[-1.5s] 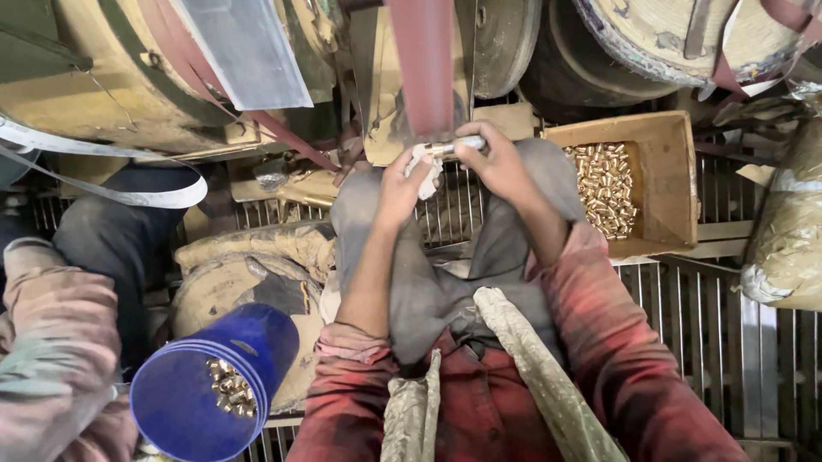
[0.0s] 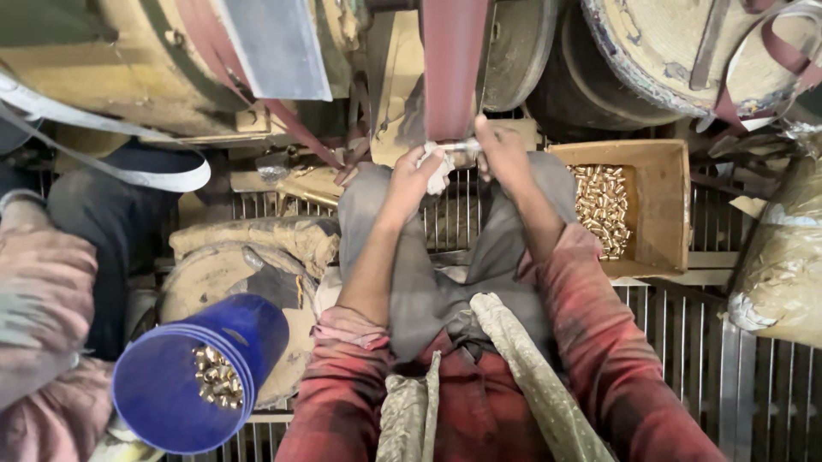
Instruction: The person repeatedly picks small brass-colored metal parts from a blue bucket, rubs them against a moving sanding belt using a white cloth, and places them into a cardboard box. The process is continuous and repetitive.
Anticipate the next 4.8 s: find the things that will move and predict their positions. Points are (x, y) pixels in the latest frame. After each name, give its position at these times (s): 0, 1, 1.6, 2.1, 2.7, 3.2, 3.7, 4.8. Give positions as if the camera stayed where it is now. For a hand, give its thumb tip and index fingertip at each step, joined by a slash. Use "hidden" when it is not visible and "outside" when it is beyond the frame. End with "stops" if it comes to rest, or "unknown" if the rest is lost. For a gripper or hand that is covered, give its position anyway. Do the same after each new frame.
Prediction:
white cloth: (437, 172) (323, 232) (149, 354) (161, 350) (178, 344) (358, 278) (384, 279) (429, 216)
silver metal holder rod: (465, 146) hidden (657, 190) (561, 170) (502, 196) (401, 269) (410, 267) (477, 207)
small brass part: hidden hidden hidden hidden hidden (375, 273) (390, 272) (447, 207)
left hand: (440, 153)/(448, 152) (318, 227)/(316, 209) (156, 340)/(154, 333) (237, 314)/(227, 309) (198, 329)/(188, 320) (382, 285)/(370, 263) (383, 288)/(383, 267) (439, 209)/(441, 192)
right hand: (477, 122)/(473, 147) (668, 219)/(638, 224) (649, 163)/(642, 170) (543, 167)/(544, 166) (493, 210)/(493, 183) (402, 281)/(387, 263) (404, 279)/(398, 265) (464, 218)/(463, 198)

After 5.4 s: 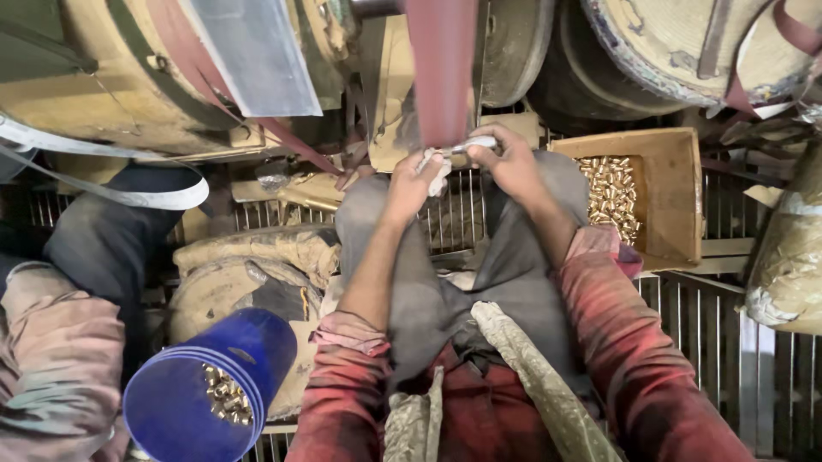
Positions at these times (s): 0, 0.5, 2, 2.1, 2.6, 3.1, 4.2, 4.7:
right hand: (470, 148)/(470, 138) (468, 141)/(469, 136) (470, 138)/(470, 142) (469, 138)/(470, 140) (472, 166)/(476, 153) (470, 147)/(473, 140) (472, 165)/(474, 150) (470, 140)/(469, 140)

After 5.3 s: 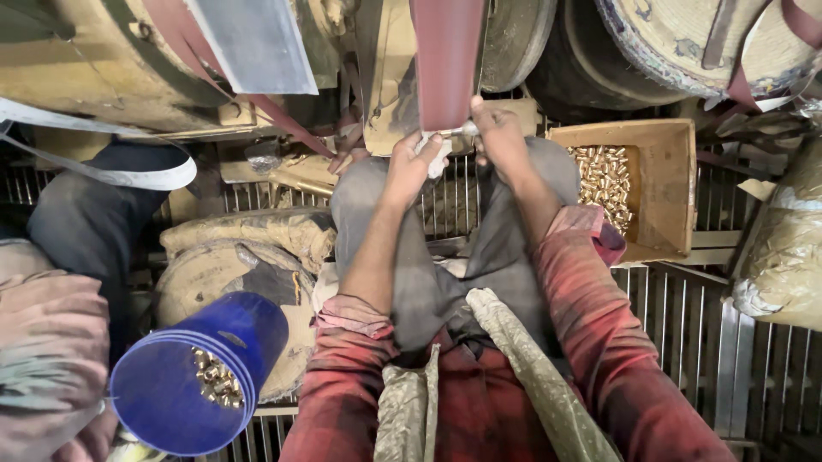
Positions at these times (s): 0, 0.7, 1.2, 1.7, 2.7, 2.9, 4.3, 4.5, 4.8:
white cloth: (438, 158) (412, 201) (165, 350) (226, 317) (351, 281) (369, 279) (424, 181) (427, 165) (433, 161)
silver metal holder rod: (466, 130) (570, 160) (578, 156) (586, 150) (388, 276) (401, 267) (468, 154) (470, 133) (472, 129)
small brass part: hidden hidden hidden hidden (365, 279) (379, 272) (436, 157) (438, 138) (442, 135)
left hand: (440, 135)/(447, 131) (417, 207)/(415, 179) (175, 336)/(169, 331) (245, 325)/(231, 311) (370, 294)/(360, 262) (374, 288)/(372, 259) (426, 164)/(435, 156) (429, 146)/(436, 145) (433, 137)/(442, 141)
right hand: (476, 101)/(470, 129) (559, 172)/(557, 169) (658, 184)/(651, 194) (586, 149)/(582, 149) (396, 288)/(381, 267) (399, 279)/(395, 258) (464, 160)/(462, 147) (463, 140)/(462, 130) (463, 130)/(463, 127)

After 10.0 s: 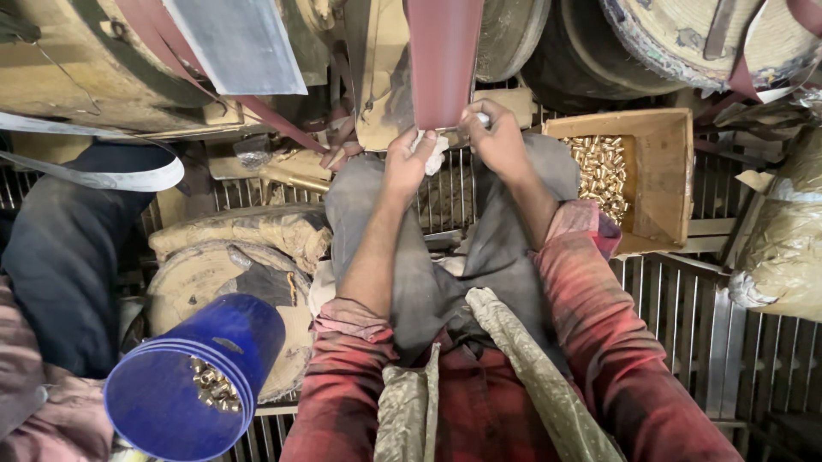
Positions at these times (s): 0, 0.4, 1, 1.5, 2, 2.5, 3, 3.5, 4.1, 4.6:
white cloth: (435, 155) (434, 154) (427, 195) (352, 214) (157, 331) (159, 346) (161, 361) (347, 276) (363, 270) (354, 248)
silver metal holder rod: (477, 121) (473, 119) (473, 200) (567, 202) (599, 177) (631, 152) (539, 159) (385, 261) (392, 246) (410, 232)
small brass part: (442, 130) (441, 128) (441, 180) hidden hidden hidden hidden hidden hidden hidden
small brass part: hidden hidden hidden hidden hidden hidden hidden (359, 269) (374, 259) hidden
left hand: (435, 129)/(442, 125) (433, 128)/(441, 122) (422, 176)/(437, 156) (345, 203)/(350, 185) (168, 327)/(163, 314) (216, 307)/(211, 301) (179, 334)/(168, 334) (373, 281)/(353, 243) (357, 279)/(369, 255) (376, 248)/(374, 231)
right hand: (463, 114)/(461, 118) (464, 106)/(460, 117) (452, 207)/(470, 186) (593, 188)/(578, 180) (651, 170)/(627, 188) (634, 130)/(613, 139) (529, 177)/(529, 156) (388, 273)/(375, 252) (387, 245)/(388, 244) (402, 240)/(398, 229)

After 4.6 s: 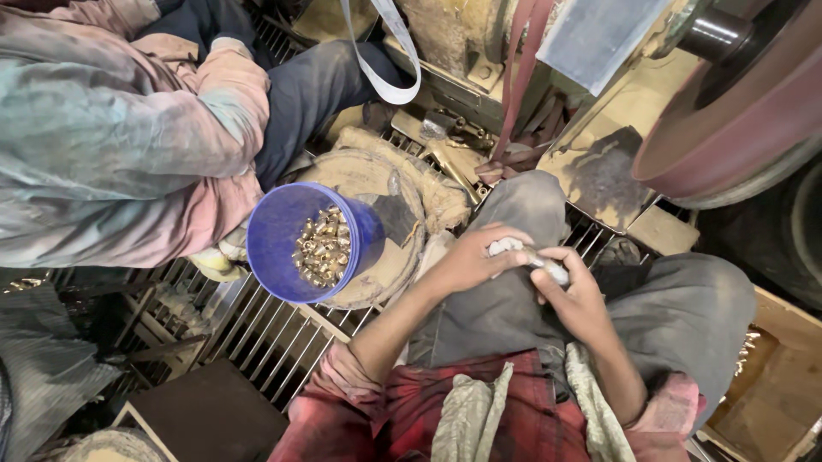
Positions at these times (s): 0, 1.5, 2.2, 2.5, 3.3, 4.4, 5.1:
white cloth: (505, 246) (574, 259) (600, 226) stops
silver metal holder rod: (551, 269) (632, 270) (658, 223) (663, 224) (627, 237) (662, 224) (654, 231)
small brass part: hidden (598, 253) (625, 211) (626, 212) (613, 224) (628, 211) (622, 216)
left hand: (525, 259)/(530, 246) (593, 257)/(596, 246) (618, 210)/(618, 218) (622, 208)/(623, 216) (616, 226)/(620, 212) (623, 206)/(624, 215) (616, 219)/(623, 209)
right hand: (541, 270)/(540, 261) (622, 277)/(628, 262) (650, 222)/(652, 218) (651, 216)/(650, 215) (648, 233)/(630, 242) (656, 212)/(652, 214) (643, 234)/(654, 222)

